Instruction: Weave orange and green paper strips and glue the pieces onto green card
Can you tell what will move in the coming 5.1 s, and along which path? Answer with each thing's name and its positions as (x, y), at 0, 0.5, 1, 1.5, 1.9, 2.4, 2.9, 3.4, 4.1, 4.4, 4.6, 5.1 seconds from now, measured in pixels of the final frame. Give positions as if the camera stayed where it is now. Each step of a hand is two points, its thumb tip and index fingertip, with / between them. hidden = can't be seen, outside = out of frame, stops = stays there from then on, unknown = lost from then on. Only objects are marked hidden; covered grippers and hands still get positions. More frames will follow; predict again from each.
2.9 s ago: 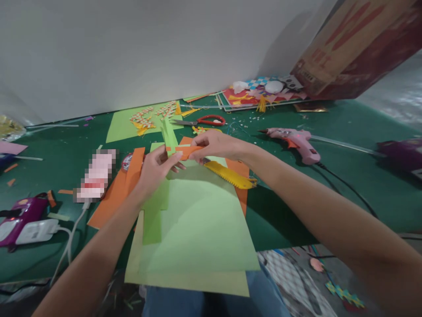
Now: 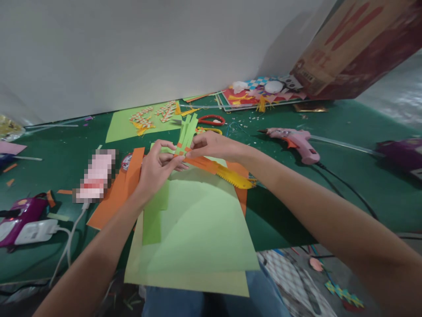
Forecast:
left hand: (187, 156)/(173, 151) (187, 155)/(175, 150) (187, 155)/(174, 152) (187, 154)/(173, 152) (186, 155)/(174, 149) (184, 153)/(171, 147) (185, 155)/(172, 145) (186, 155)/(177, 148) (183, 151)/(178, 156) stops

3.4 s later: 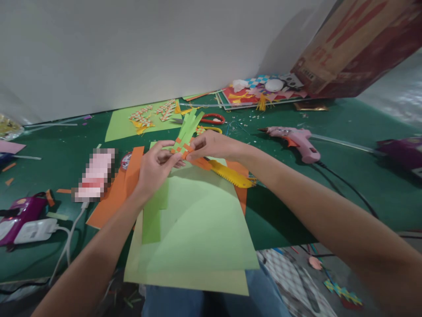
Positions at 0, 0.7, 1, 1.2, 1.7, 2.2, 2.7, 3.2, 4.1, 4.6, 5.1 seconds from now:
left hand: (186, 154)/(176, 147) (182, 149)/(178, 155) (182, 149)/(178, 156) (182, 149)/(179, 157) (182, 148)/(179, 156) (182, 149)/(179, 157) (181, 149)/(177, 158) (166, 134)/(179, 158) (175, 146)/(172, 156) (178, 147)/(174, 155) (176, 149)/(172, 147)
right hand: (185, 159)/(201, 157) (183, 153)/(195, 154) (182, 152)/(193, 154) (182, 154)/(195, 156) (182, 155)/(198, 156) (183, 155)/(197, 157) (181, 161)/(204, 155) (183, 148)/(194, 155) (176, 148)/(188, 151) (175, 150)/(183, 152) (176, 150)/(188, 154)

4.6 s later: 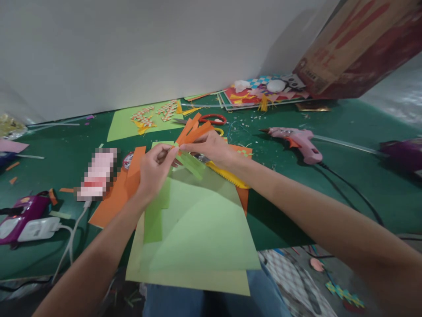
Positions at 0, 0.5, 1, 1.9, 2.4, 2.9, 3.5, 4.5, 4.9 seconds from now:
left hand: (180, 147)/(176, 155) (178, 149)/(174, 147) (179, 149)/(176, 146) (179, 149)/(177, 157) (179, 146)/(175, 157) (175, 143)/(172, 160) (170, 141)/(172, 158) (189, 154)/(180, 162) (189, 156)/(182, 163)
right hand: (177, 150)/(185, 153) (178, 150)/(190, 154) (178, 149)/(184, 152) (177, 152)/(189, 156) (177, 149)/(192, 153) (174, 156)/(201, 153) (177, 153)/(201, 150) (180, 152)/(193, 153) (181, 155)/(188, 158)

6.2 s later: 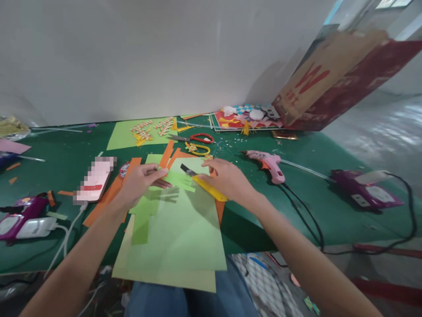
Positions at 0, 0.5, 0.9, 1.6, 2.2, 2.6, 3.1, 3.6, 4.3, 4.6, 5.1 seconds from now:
woven orange and green paper strips: (169, 172) (189, 201) (186, 204) (183, 204) (182, 205) (181, 205) (182, 204) stops
yellow utility knife: (205, 184) (214, 179) (215, 179) (196, 172) stops
left hand: (173, 171)/(164, 178) (191, 203)/(180, 209) (180, 205)/(176, 200) (176, 210)/(179, 205) (172, 208)/(180, 206) (176, 207)/(179, 203) (177, 208)/(180, 204) (177, 207)/(179, 206) (178, 209)/(182, 204) stops
right hand: (202, 174)/(202, 169) (217, 187)/(216, 182) (217, 187)/(214, 180) (183, 192)/(181, 195) (183, 194)/(183, 198) (181, 198)/(182, 200) (182, 197)/(182, 199) (183, 196)/(184, 198) (186, 193)/(185, 196) (188, 191)/(185, 194) (190, 191)/(186, 198)

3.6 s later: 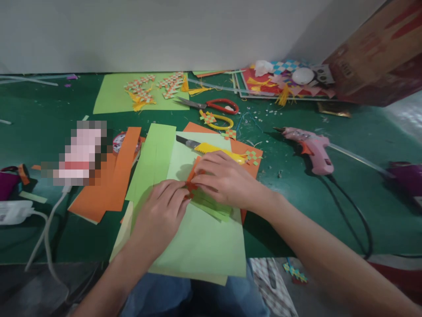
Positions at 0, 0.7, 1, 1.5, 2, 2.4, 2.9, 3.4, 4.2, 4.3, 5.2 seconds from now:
left hand: (187, 197)/(190, 195) (188, 199)/(193, 192) (185, 199)/(192, 191) (188, 199)/(192, 190) (188, 199)/(190, 188) (187, 198)/(189, 188) (189, 199)/(189, 188) (188, 199)/(193, 185) (189, 198)/(192, 184) (184, 197)/(190, 184) (186, 205)/(190, 202)
right hand: (196, 181)/(195, 184) (199, 178)/(196, 181) (202, 175)/(196, 178) (205, 176)/(197, 183) (202, 178)/(196, 182) (204, 177)/(201, 185) (206, 176)/(200, 183) (206, 174)/(198, 179) (209, 169)/(193, 165) (212, 167)/(194, 167) (227, 209)/(218, 206)

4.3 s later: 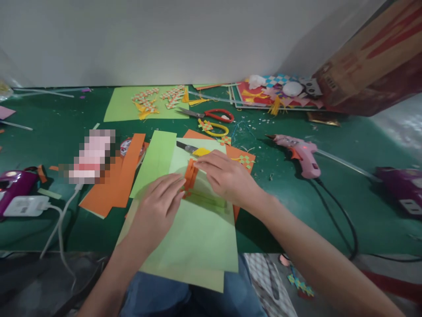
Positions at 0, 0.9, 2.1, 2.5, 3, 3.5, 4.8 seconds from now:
pink hot glue gun: (301, 151) (301, 151) (305, 148) (253, 166) (228, 174) stops
left hand: (182, 193)/(188, 183) (184, 201)/(188, 199) (189, 196)/(183, 203) (188, 194)/(182, 203) (188, 194)/(183, 205) (187, 194)/(183, 205) (185, 193)/(187, 199)
right hand: (207, 168)/(192, 168) (220, 205)/(213, 203) (297, 153)/(315, 155) (255, 184)/(265, 174) (234, 191)/(237, 184) (235, 191)/(234, 184) (238, 192)/(240, 183)

